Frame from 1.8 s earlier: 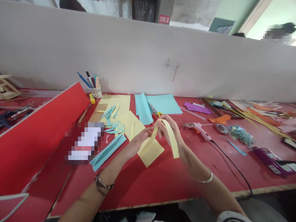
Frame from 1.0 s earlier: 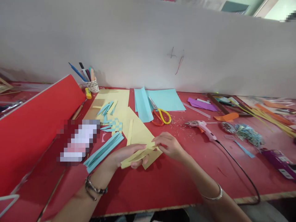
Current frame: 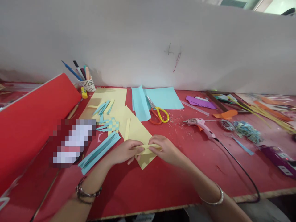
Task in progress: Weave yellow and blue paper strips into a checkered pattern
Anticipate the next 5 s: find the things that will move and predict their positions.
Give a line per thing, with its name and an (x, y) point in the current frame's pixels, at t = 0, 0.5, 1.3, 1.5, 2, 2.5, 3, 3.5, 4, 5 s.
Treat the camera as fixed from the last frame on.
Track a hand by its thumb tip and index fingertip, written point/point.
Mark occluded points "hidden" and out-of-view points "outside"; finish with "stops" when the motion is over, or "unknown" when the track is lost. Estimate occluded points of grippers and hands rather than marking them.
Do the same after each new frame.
narrow yellow paper strip: (147, 147) (148, 145) (145, 148) (143, 143) (144, 141) (145, 141) (144, 140) (144, 140) (144, 136) (148, 131)
left hand: (148, 149)/(141, 157) (138, 146)/(143, 145) (143, 142)/(145, 137) (138, 132)/(141, 136) (142, 138)/(141, 134) (141, 137)/(140, 139) (140, 136)/(140, 139) (139, 135)/(137, 140) (133, 130)/(133, 136) (107, 125)/(99, 116)
right hand: (149, 147)/(150, 150) (155, 141)/(153, 148) (152, 149)/(156, 154) (152, 148)/(157, 151) (153, 144)/(157, 148) (151, 145)/(151, 139) (154, 142)/(152, 148) (153, 142)/(153, 148) (155, 139)/(157, 144) (158, 131)/(159, 137)

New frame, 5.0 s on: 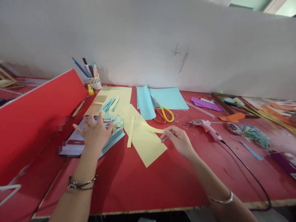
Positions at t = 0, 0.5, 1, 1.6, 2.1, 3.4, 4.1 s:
narrow yellow paper strip: (154, 129) (150, 140) (140, 151) (129, 154) (130, 159) (130, 156) (132, 129)
yellow paper sheet: (143, 136) (143, 136) (143, 136) (143, 136) (142, 141) (150, 132) (155, 156)
left hand: (113, 121)/(105, 112) (149, 137)/(154, 137) (142, 149)/(134, 159) (124, 151)/(130, 142) (126, 154)/(133, 146) (127, 155)/(132, 145) (129, 142)/(134, 132)
right hand: (164, 129)/(164, 135) (154, 141)/(152, 148) (152, 137)/(153, 144) (143, 135)/(143, 122) (136, 133)/(142, 116) (151, 121)/(150, 109) (173, 156)/(165, 160)

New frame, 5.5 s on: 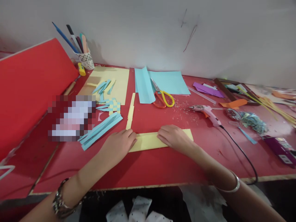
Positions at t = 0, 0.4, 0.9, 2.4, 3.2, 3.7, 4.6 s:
yellow paper sheet: (150, 141) (149, 141) (148, 141) (144, 141) (144, 141) (145, 142) (150, 141)
left hand: (132, 139)/(130, 144) (131, 137)/(128, 140) (129, 135)/(127, 139) (123, 137)/(119, 138) (127, 141)/(130, 136) (141, 174)/(145, 147) (134, 173)/(137, 147)
right hand: (157, 135)/(161, 139) (157, 132)/(161, 136) (157, 131)/(161, 136) (139, 134)/(143, 137) (140, 133)/(144, 137) (139, 133)/(144, 137) (170, 129)/(174, 135)

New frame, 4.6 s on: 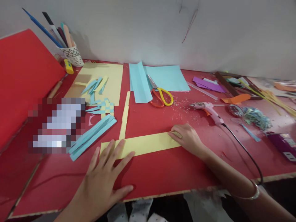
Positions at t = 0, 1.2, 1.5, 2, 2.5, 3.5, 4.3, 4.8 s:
yellow paper sheet: (148, 144) (150, 144) (149, 144) (150, 144) (149, 144) (163, 139) (152, 144) (159, 145)
left hand: (132, 182)/(133, 153) (123, 181)/(137, 154) (123, 182)/(136, 154) (122, 182)/(135, 154) (103, 187)/(115, 159) (163, 144)/(161, 132) (150, 145)/(153, 132) (156, 143)/(152, 139)
right hand: (169, 131)/(174, 137) (176, 129)/(179, 135) (176, 130)/(172, 127) (160, 173)/(151, 149) (190, 159)/(182, 141) (175, 139)/(172, 131) (173, 138)/(174, 143) (174, 137)/(175, 141)

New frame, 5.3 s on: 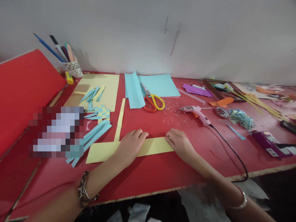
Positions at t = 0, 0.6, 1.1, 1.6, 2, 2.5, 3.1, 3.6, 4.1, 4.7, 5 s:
yellow paper sheet: (147, 147) (153, 144) (141, 148) (139, 147) (138, 147) (136, 149) (135, 149) (137, 144) (140, 142) (122, 148) (129, 158)
left hand: (136, 140)/(146, 137) (150, 174)/(160, 155) (126, 184)/(137, 157) (128, 186)/(138, 155) (121, 185)/(132, 157) (89, 189)/(99, 163) (106, 166)/(108, 154) (131, 155)/(132, 143) (131, 142)/(130, 148) (102, 147)/(100, 149) (119, 156)/(112, 156)
right hand: (166, 135)/(167, 141) (166, 136)/(167, 141) (161, 142)/(155, 135) (144, 184)/(139, 155) (172, 164)/(163, 152) (182, 159)/(172, 152) (156, 155)/(151, 145) (147, 149)/(142, 141) (144, 145)/(143, 146) (196, 130)/(192, 138) (161, 148)/(155, 142)

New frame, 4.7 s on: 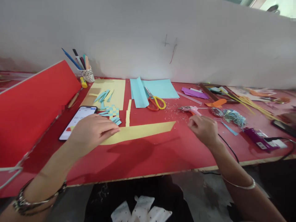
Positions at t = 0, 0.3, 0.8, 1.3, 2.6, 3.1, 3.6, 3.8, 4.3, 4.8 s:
yellow paper sheet: (134, 133) (140, 140) (148, 149) (146, 144) hidden (148, 149) (146, 143) (160, 137) (148, 145) (148, 145)
left hand: (122, 128)/(117, 134) (135, 133)/(127, 138) (144, 137)/(138, 146) (105, 131)/(101, 143) unknown
right hand: (191, 121)/(189, 128) (164, 133)/(159, 130) (150, 138)/(155, 144) (175, 131)/(180, 139) (181, 127)/(179, 133) (151, 140)/(156, 145) (170, 136)/(174, 144) (183, 137)/(183, 142) (160, 151)/(159, 143) (157, 148)/(152, 136)

